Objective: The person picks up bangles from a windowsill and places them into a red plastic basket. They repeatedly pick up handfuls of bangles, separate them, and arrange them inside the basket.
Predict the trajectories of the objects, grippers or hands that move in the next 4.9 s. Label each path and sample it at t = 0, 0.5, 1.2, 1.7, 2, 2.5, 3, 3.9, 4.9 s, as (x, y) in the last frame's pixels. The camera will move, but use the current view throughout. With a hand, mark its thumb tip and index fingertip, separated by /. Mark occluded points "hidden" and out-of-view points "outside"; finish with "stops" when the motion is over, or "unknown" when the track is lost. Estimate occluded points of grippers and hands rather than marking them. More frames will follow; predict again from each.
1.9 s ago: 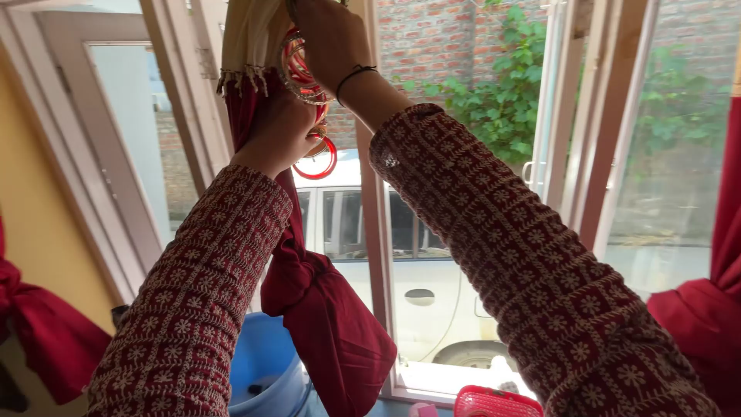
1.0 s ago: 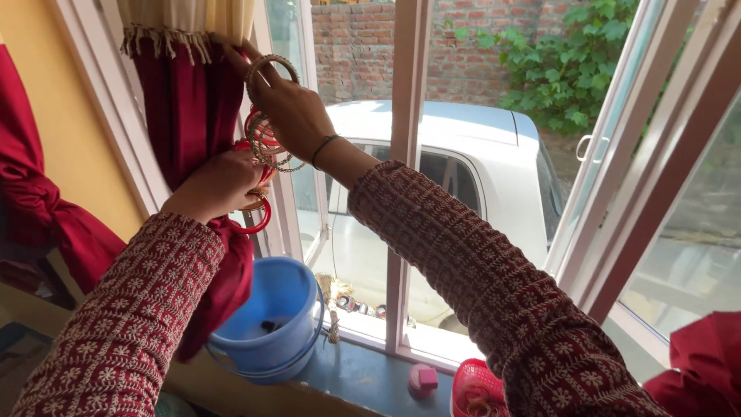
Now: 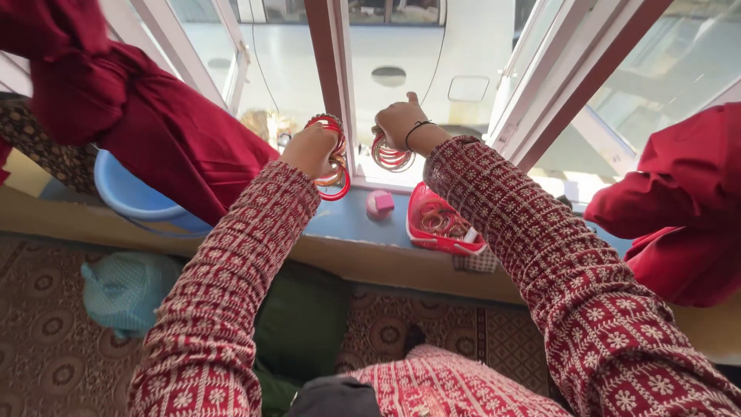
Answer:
bunch of red and gold bangles: (329, 156) (344, 167) (343, 216) (342, 222) (339, 221) (334, 218) (326, 220) (319, 228) (319, 219)
stack of gold and maroon bangles: (390, 148) (379, 171) (360, 229) (361, 241) (358, 240) (360, 238) (361, 239) (361, 231) (361, 231)
left hand: (336, 169)/(330, 149) (337, 175)/(345, 155) (343, 208)/(343, 208) (344, 213)/(343, 216) (341, 208)/(343, 205) (326, 209)/(335, 196) (312, 222)/(312, 191) (304, 229)/(300, 213) (343, 209)/(341, 223)
right hand: (389, 137)/(384, 130) (392, 156)/(387, 146) (356, 227)/(365, 200) (367, 238)/(364, 204) (367, 235)/(361, 196) (362, 239)/(357, 200) (367, 241)/(360, 204) (369, 242)/(369, 211) (364, 242)/(362, 207)

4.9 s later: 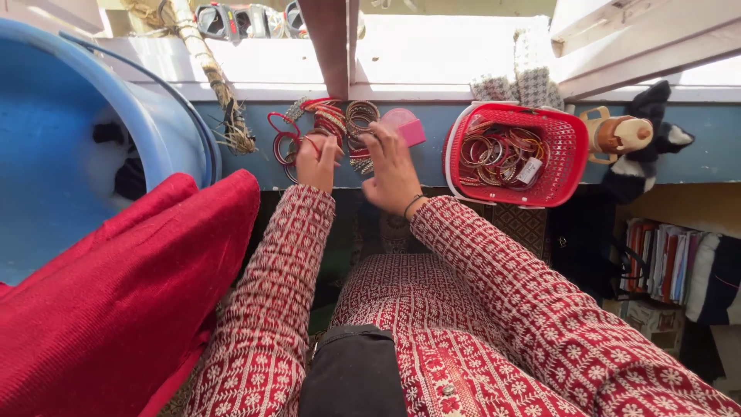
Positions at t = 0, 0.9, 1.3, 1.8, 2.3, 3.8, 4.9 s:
bunch of beaded gold bangles: (483, 153) (483, 153) (483, 153) (491, 141) (505, 141) (496, 143) (537, 137)
left hand: (333, 135)/(336, 153) (392, 151)/(399, 168) (443, 151)/(444, 162) (494, 151)/(486, 137) (485, 140)/(470, 137) (504, 145)/(500, 140) (549, 137)/(541, 138)
right hand: (372, 177)/(360, 133) (387, 138)/(417, 130) (445, 161)/(443, 146) (518, 159)/(529, 147) (509, 173)/(498, 148) (469, 171)/(480, 160) (553, 157)/(567, 133)

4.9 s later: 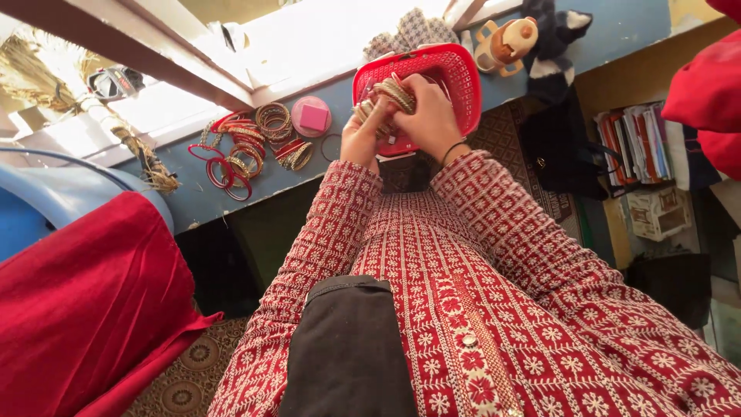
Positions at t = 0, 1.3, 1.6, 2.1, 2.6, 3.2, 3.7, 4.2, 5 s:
bunch of beaded gold bangles: (382, 102) (325, 133) (331, 129) (338, 129) (342, 123) (356, 112) (352, 117) (355, 120) (361, 117)
small white packet: (422, 118) (422, 118) (422, 118) (422, 118) (422, 118) (422, 118) (422, 118) (411, 104) (469, 77)
small dark bottle: hidden hidden hidden hidden (384, 94) (466, 45) hidden hidden hidden
left hand: (379, 101)/(382, 103) (334, 130)/(315, 125) (329, 132)/(319, 123) (346, 124)/(327, 119) (349, 119)/(330, 114) (356, 115)/(343, 103) (362, 113)/(342, 108) (363, 115)/(343, 113) (372, 113)/(352, 110)
right hand: (399, 115)/(403, 89) (393, 103)/(391, 104) (385, 83)/(388, 77) (389, 98)/(389, 87) (379, 96)/(390, 87) (461, 58)/(462, 45) (414, 103)/(414, 103) (404, 111)/(419, 104) (464, 80)/(472, 71)

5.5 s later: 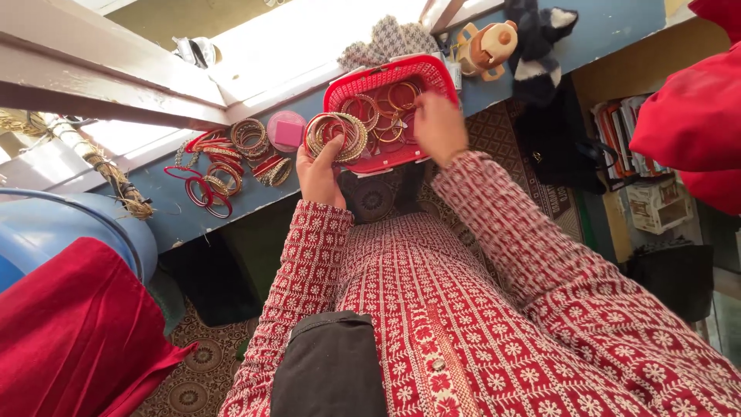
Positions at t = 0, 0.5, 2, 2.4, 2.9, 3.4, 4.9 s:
bunch of beaded gold bangles: (336, 137) (319, 142) (312, 158) (311, 153) (305, 156) (309, 153) (320, 145)
bunch of gold, cream and red bangles: (388, 111) (381, 110) (366, 110) (369, 120) (380, 132) (386, 135) (411, 13)
left hand: (346, 135)/(324, 130) (329, 146)/(307, 135) (313, 165)/(297, 149) (313, 160)/(297, 145) (316, 156)/(294, 148) (319, 153)/(299, 146) (331, 145)/(310, 137)
right hand: (416, 109)/(414, 105) (400, 116)/(398, 116) (378, 116)/(380, 114) (385, 106)/(387, 106) (373, 120)/(369, 127) (406, 121)/(388, 114) (446, 20)/(436, 19)

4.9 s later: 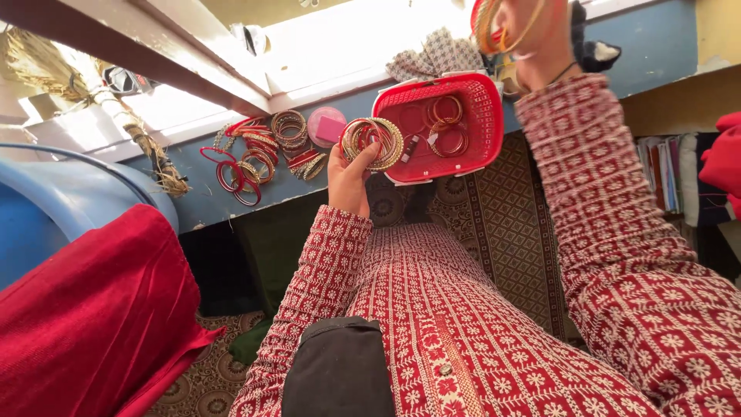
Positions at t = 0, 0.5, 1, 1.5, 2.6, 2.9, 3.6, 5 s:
bunch of beaded gold bangles: (372, 144) (380, 151) (383, 155) (383, 155) (380, 153) (379, 154) (380, 152) (370, 151)
bunch of gold, cream and red bangles: (500, 25) (424, 138) (429, 131) (446, 139) (454, 144) (450, 141) (452, 142) (431, 146)
left hand: (383, 144)/(363, 135) (389, 153)/(369, 144) (393, 157)/(371, 149) (393, 157)/(371, 149) (389, 154)/(369, 147) (389, 154)/(368, 148) (388, 153)/(369, 146) (380, 151)/(361, 145)
right hand: (512, 40)/(502, 38) (425, 130)/(420, 124) (430, 128)/(427, 118) (452, 126)/(458, 106) (454, 121)/(445, 116) (444, 111)/(442, 112) (440, 117)/(440, 117) (422, 127)/(415, 128)

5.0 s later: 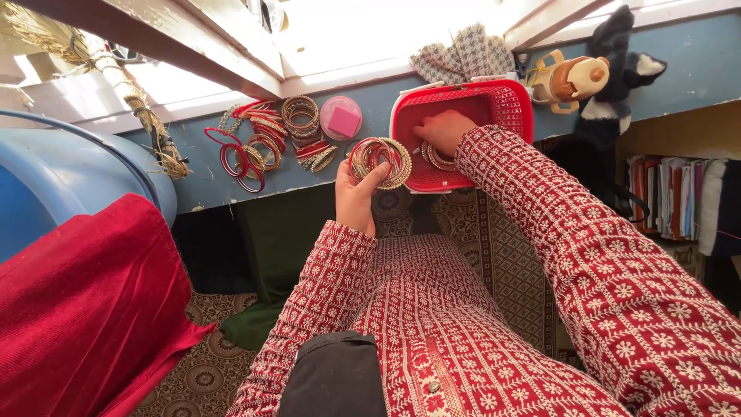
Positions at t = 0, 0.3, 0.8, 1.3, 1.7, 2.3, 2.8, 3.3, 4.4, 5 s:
bunch of beaded gold bangles: (380, 162) (385, 156) (404, 152) (420, 156) (434, 159) (436, 139) (418, 140) (420, 136) (413, 131) (409, 141)
bunch of gold, cream and red bangles: (440, 154) (454, 142) (523, 60) (547, 131) (571, 125) (479, 153) (452, 135) (458, 153) (452, 130) (442, 134)
left hand: (391, 164)/(370, 155) (396, 157)/(375, 148) (404, 158)/(391, 139) (422, 162)/(410, 144) (438, 165)/(422, 143) (445, 164)/(442, 132) (432, 152)/(402, 136) (439, 144)/(399, 126) (435, 129)/(412, 129) (437, 166)/(402, 143)
right hand: (432, 134)/(425, 134) (465, 127)/(444, 124) (500, 70)/(504, 46) (561, 110)/(552, 98) (580, 94)/(575, 97) (477, 136)/(490, 112) (445, 137)/(472, 121) (439, 155)/(472, 123) (434, 147)/(460, 113) (429, 135)/(453, 112)

